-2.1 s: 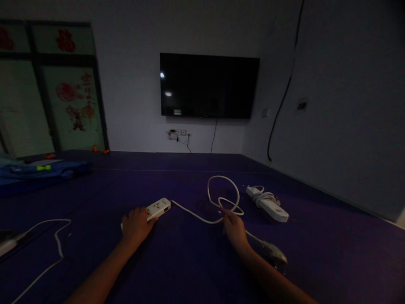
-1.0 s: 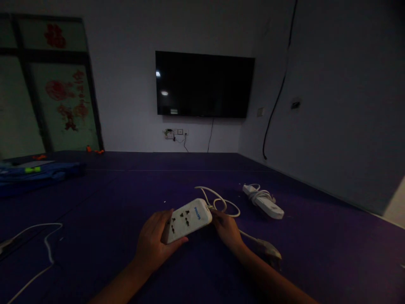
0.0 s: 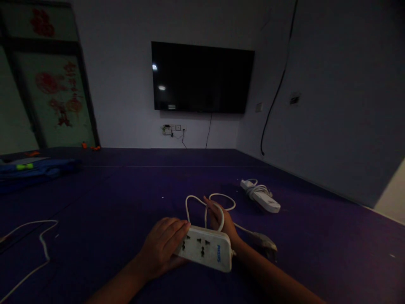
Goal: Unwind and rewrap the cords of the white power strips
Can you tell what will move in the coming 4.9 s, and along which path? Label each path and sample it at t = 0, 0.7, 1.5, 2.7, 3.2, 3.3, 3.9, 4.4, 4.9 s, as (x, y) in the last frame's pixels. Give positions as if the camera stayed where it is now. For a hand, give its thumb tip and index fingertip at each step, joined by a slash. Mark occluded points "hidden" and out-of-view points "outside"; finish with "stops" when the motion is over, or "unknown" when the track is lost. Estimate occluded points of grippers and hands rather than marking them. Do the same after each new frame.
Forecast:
white Philips power strip with cord: (199, 247) (174, 210) (154, 195) (132, 188) (179, 216) (180, 219) (185, 223) (157, 195) (166, 204)
left hand: (187, 256)/(190, 226) (173, 225)/(162, 201) (156, 205)/(146, 197) (140, 195)/(129, 194) (176, 229)/(174, 206) (176, 233)/(177, 208) (179, 238)/(174, 209) (161, 207)/(143, 192) (163, 213)/(161, 197)
right hand: (210, 212)/(203, 199) (204, 221)/(197, 219) (195, 234)/(191, 228) (190, 247)/(189, 242) (199, 235)/(201, 231) (201, 226)/(202, 223) (210, 204)/(207, 206) (203, 216)/(206, 223) (199, 228)/(202, 230)

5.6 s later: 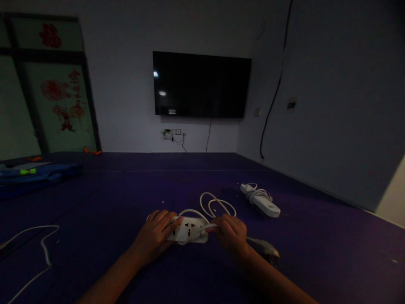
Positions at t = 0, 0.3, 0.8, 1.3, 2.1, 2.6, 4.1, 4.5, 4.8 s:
white Philips power strip with cord: (182, 230) (188, 237) (203, 255) (190, 222) (169, 206) (177, 217) (190, 224) (172, 208) (167, 206)
left hand: (177, 240)/(183, 220) (179, 248)/(188, 227) (190, 267)/(198, 234) (185, 241)/(175, 213) (166, 218)/(162, 204) (174, 228)/(173, 212) (184, 243)/(179, 221) (172, 220)/(162, 207) (168, 218)/(160, 204)
right hand: (208, 228)/(211, 226) (211, 214)/(210, 216) (209, 211)/(208, 213) (209, 222)/(202, 221) (201, 227)/(195, 225) (193, 248)/(191, 243) unknown

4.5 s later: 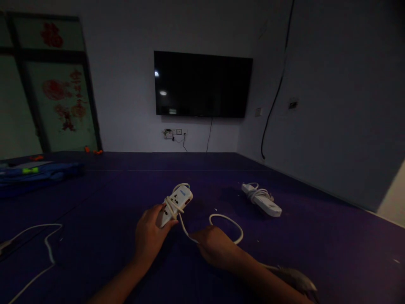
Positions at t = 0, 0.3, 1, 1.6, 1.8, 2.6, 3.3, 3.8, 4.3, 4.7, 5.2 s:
white Philips power strip with cord: (173, 207) (169, 205) (187, 223) (193, 237) (200, 248) (202, 251) (209, 263) (202, 231) (171, 204) (181, 213) (185, 215)
left hand: (174, 218)/(164, 205) (170, 217)/(161, 203) (181, 237)/(183, 218) (181, 243)/(189, 231) (187, 256)/(195, 239) (191, 270)/(196, 240) (201, 285)/(206, 254) (199, 261)/(191, 225) (172, 215)/(164, 206) (178, 228)/(172, 211) (177, 233)/(178, 212)
right hand: (201, 247)/(190, 242) (194, 246)/(188, 243) (202, 232)/(206, 228) (203, 236)/(208, 231) (206, 233)/(214, 225) (220, 216)/(221, 221) (231, 195)/(230, 195) (215, 211)/(212, 213) (195, 236)/(192, 233) (197, 237)/(197, 236) (200, 233)/(198, 231)

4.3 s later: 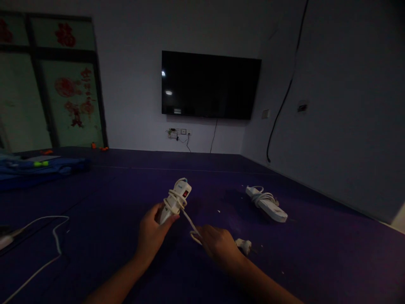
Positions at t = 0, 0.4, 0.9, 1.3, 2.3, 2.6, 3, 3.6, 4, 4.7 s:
white Philips power strip with cord: (174, 203) (184, 212) (187, 214) (186, 209) (178, 202) (157, 190) (152, 189) (196, 232) (213, 249) (182, 204)
left hand: (175, 214)/(167, 205) (180, 228)/(175, 210) (179, 233)/(181, 212) (182, 228)/(171, 203) (179, 220)/(166, 207) (161, 203)/(147, 199) (152, 203)/(142, 195) (178, 242)/(188, 223) (193, 262)/(198, 234) (182, 223)/(171, 208)
right hand: (198, 236)/(195, 233) (199, 238)/(199, 236) (203, 234)/(200, 231) (206, 232)/(202, 227) (198, 242)/(198, 227) (200, 238)/(199, 228) (218, 234)/(213, 229) (242, 195)/(241, 196) (233, 196)/(232, 198) (205, 223)/(205, 225)

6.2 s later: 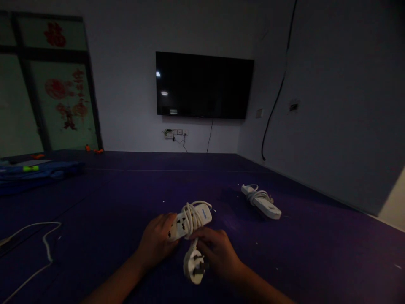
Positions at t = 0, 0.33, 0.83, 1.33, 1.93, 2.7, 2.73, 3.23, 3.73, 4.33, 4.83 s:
white Philips power strip with cord: (188, 222) (196, 243) (213, 270) (199, 234) (182, 221) (190, 217) (193, 214) (236, 202) (238, 200) (238, 200) (237, 203)
left hand: (177, 236)/(178, 217) (186, 253)/(192, 232) (185, 277)/(198, 251) (191, 264)/(188, 228) (182, 225)/(193, 224) (187, 231)/(195, 228) (187, 231)/(195, 226) (181, 225)/(185, 234) (181, 225)/(186, 235) (183, 228)/(187, 236) (192, 246)/(196, 245)
right hand: (194, 242)/(188, 244) (199, 225)/(204, 234) (199, 233)/(199, 206) (201, 219)/(193, 220) (189, 245)/(198, 214) (192, 238)/(208, 205) (194, 235)/(209, 203) (233, 209)/(249, 194) (237, 206)/(252, 195) (238, 207)/(257, 192) (182, 257)/(174, 230)

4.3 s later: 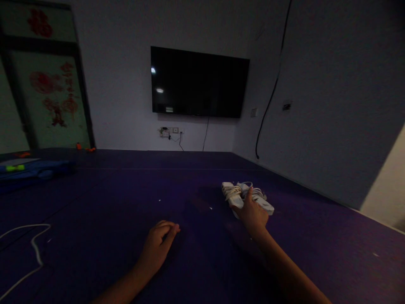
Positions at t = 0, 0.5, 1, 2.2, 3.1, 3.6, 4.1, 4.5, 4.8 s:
left hand: (180, 226)/(184, 234) (189, 244)/(193, 243) (198, 269)/(199, 263) (195, 275)/(194, 267) stops
right hand: (234, 204)/(252, 189) (179, 255)/(171, 229) (185, 258)/(172, 237) stops

